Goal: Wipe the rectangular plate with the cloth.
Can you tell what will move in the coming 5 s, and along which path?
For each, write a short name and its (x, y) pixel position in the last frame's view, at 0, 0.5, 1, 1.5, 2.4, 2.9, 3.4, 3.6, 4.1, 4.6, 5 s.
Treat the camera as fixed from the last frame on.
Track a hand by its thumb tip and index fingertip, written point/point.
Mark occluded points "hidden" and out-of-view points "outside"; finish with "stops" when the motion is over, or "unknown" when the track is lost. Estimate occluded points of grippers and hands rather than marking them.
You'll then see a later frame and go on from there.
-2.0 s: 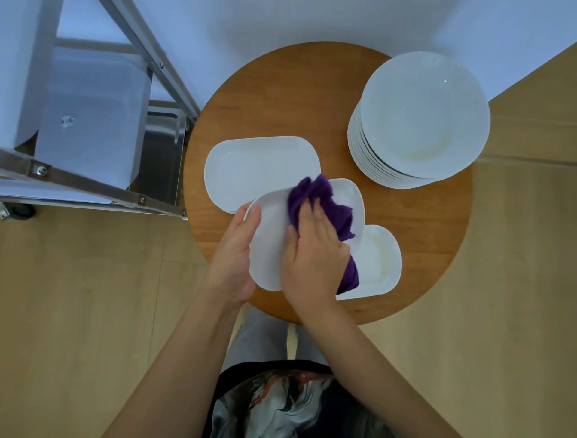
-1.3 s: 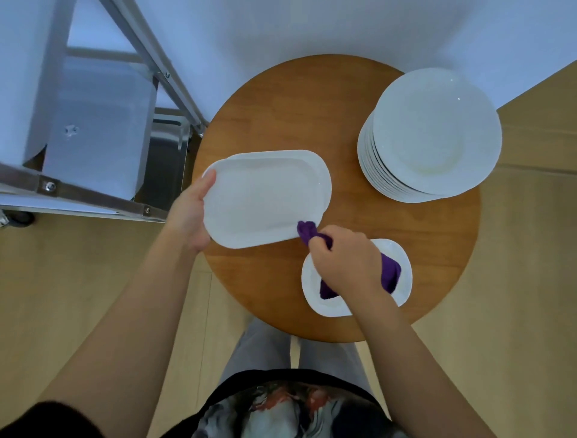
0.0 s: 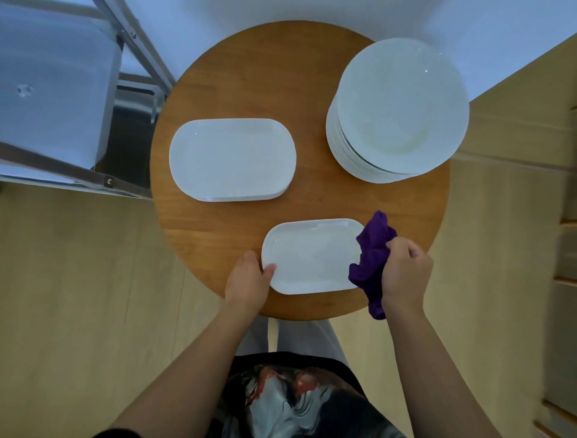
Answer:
purple cloth: (373, 262) (393, 268) (396, 286) (359, 241) (267, 288) (300, 274) (262, 236) (256, 244) (296, 234) (334, 244) (337, 229)
white rectangular plate: (316, 256) (329, 253) (337, 265) (336, 268) (306, 256) (307, 255) (296, 280) (289, 299) (290, 290) (281, 235) (300, 221)
left hand: (272, 260)/(259, 263) (266, 246)/(263, 249) (268, 229)/(285, 238) (264, 238)/(285, 237) (231, 235)/(270, 242) (230, 214)/(261, 210) (254, 195)/(268, 232) (247, 211)/(263, 236) (261, 211)/(257, 248) (216, 196)/(238, 225) (237, 205)/(256, 208)
right hand: (389, 246)/(394, 264) (405, 254)/(416, 271) (414, 259)/(411, 268) (338, 247)/(376, 206) (255, 308)/(262, 285) (296, 300)/(316, 261) (264, 250)/(278, 201) (244, 255)/(248, 193) (271, 234)/(272, 193) (332, 220)/(346, 213) (328, 211)/(355, 199)

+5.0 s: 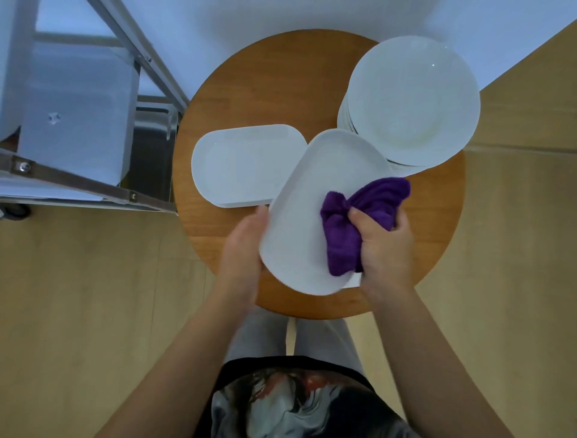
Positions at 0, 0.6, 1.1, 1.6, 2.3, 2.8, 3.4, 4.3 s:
purple cloth: (356, 222) (324, 259) (357, 314) (369, 231) (309, 194) (362, 214) (363, 248) (332, 217)
white rectangular plate: (325, 212) (299, 198) (315, 213) (295, 213) (294, 254) (291, 217) (286, 169) (293, 206)
left hand: (262, 203)/(278, 206) (270, 187)/(286, 188) (305, 209)/(321, 203) (272, 190)/(280, 196) (298, 203)/(288, 236) (257, 181)/(262, 218) (247, 161)/(279, 170) (284, 198)/(310, 195)
right hand: (347, 205)/(372, 193) (310, 249)/(337, 239) (344, 292)/(300, 297) (363, 241)/(372, 194) (303, 180)/(300, 148) (343, 175)/(329, 177) (353, 212)/(339, 201) (325, 193)/(338, 168)

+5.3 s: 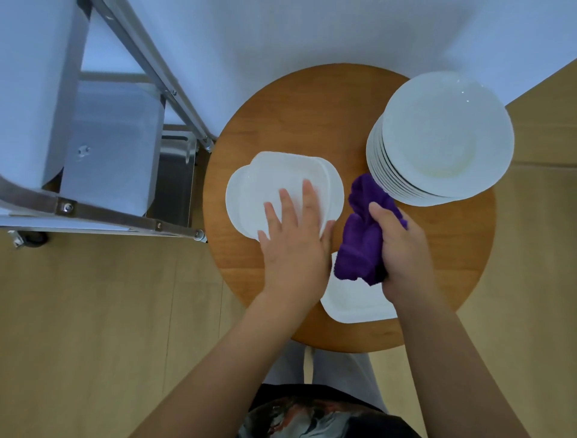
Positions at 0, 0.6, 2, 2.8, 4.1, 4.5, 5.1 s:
purple cloth: (363, 232) (385, 239) (439, 284) (401, 273) (412, 281) (364, 287) (408, 238)
white rectangular plate: (288, 208) (281, 202) (263, 187) stops
white rectangular plate: (361, 294) (361, 294) (388, 286) (402, 286) (398, 284) (398, 328) (363, 261)
left hand: (330, 216)/(301, 176) (346, 209)/(309, 186) (335, 275)/(334, 279) (333, 265)/(352, 275) (335, 256)/(350, 277) (351, 253)/(338, 287) (283, 196)/(295, 232)
right hand: (368, 202)/(367, 200) (388, 214)/(395, 215) (439, 278)/(441, 251) (373, 268)/(397, 242) (418, 265)/(413, 255) (353, 292)/(342, 256) (402, 248)/(394, 209)

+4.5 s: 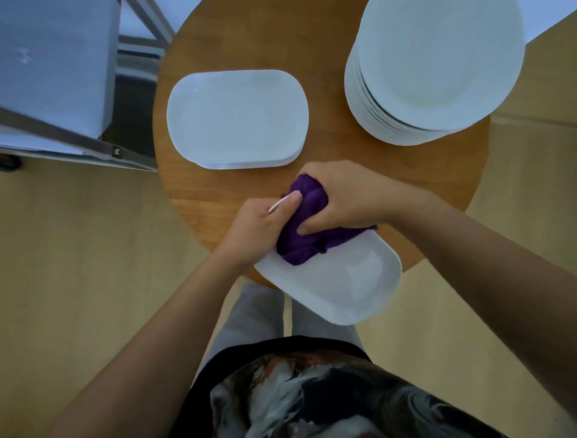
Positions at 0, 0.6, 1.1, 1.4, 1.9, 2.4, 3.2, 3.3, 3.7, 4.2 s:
purple cloth: (308, 224) (353, 164) (367, 179) (350, 161) (311, 141) (452, 40) (415, 241) (450, 215) hidden hidden
white rectangular plate: (329, 266) (271, 175) (280, 162) (316, 117) (243, 188) hidden hidden hidden hidden hidden
left hand: (297, 185)/(285, 225) (195, 92)/(213, 144) (178, 100)/(220, 133) (210, 121)/(246, 126) (199, 13)/(242, 35) unknown
right hand: (294, 229)/(291, 189) (340, 174)/(345, 130) (358, 161)/(376, 161) (349, 141)/(370, 149) (275, 109)/(300, 101) unknown

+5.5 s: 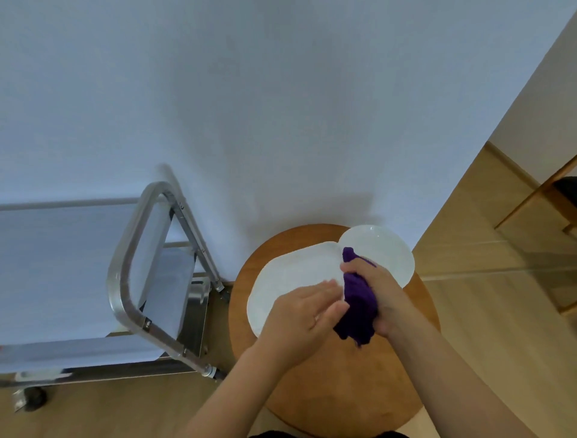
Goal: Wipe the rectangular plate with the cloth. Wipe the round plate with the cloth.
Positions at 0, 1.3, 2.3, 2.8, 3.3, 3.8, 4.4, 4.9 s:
purple cloth: (358, 300) (352, 314) (414, 275) (425, 280) (436, 248) (410, 233) (333, 239) (377, 235)
white rectangular plate: (298, 284) (284, 304) (292, 308) stops
white round plate: (379, 256) (379, 256) (382, 249) (385, 250) (389, 243) (407, 236) (366, 219) (360, 226)
left hand: (343, 296)/(345, 281) (249, 319)/(249, 326) (348, 276)/(350, 283) (357, 276)/(349, 266) (348, 248)/(350, 246) (362, 236)/(364, 233) (311, 217)/(325, 219) (305, 214)/(321, 213)
right hand: (332, 267)/(334, 268) (342, 290)/(347, 286) (404, 254)/(407, 254) (419, 268)/(417, 262) (427, 238)/(435, 219) (378, 228)/(412, 216) (321, 250)/(308, 236) (377, 254)/(371, 247)

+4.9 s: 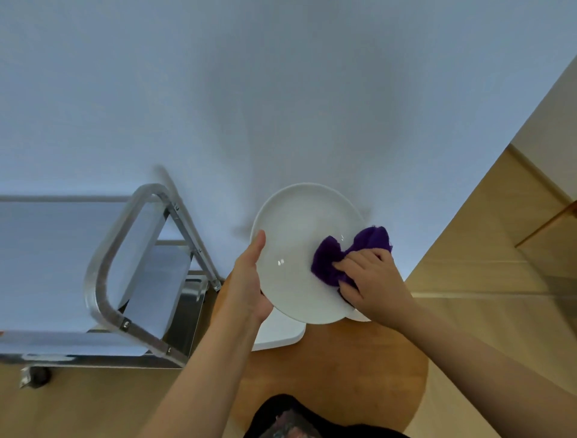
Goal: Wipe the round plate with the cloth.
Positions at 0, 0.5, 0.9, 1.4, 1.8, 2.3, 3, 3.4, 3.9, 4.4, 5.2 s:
purple cloth: (347, 257) (311, 282) (345, 229) (343, 245) (392, 231) (334, 184) (370, 196) (387, 197) (396, 195) (381, 223) (387, 223)
white round plate: (311, 253) (347, 279) (329, 237) (326, 210) (324, 220) (307, 243) (328, 230) (322, 193) (351, 237) (328, 199) (326, 225)
left hand: (264, 233)/(287, 231) (286, 238)/(316, 245) (273, 207)/(305, 205) (296, 188)/(298, 199) (281, 235)/(286, 232) (304, 241)/(281, 213) (305, 247)/(280, 201) (300, 213)/(265, 182) (290, 207)/(317, 205) (322, 197)/(318, 198) (356, 254)/(368, 210)
right hand: (344, 278)/(340, 269) (301, 314)/(280, 271) (312, 248)/(337, 197) (306, 266)/(315, 231) (352, 236)/(354, 199) (321, 238)/(330, 152) (355, 232)/(356, 141) (367, 202)/(382, 172) (374, 205)/(371, 183) (366, 207)/(373, 204) (344, 208)/(345, 209)

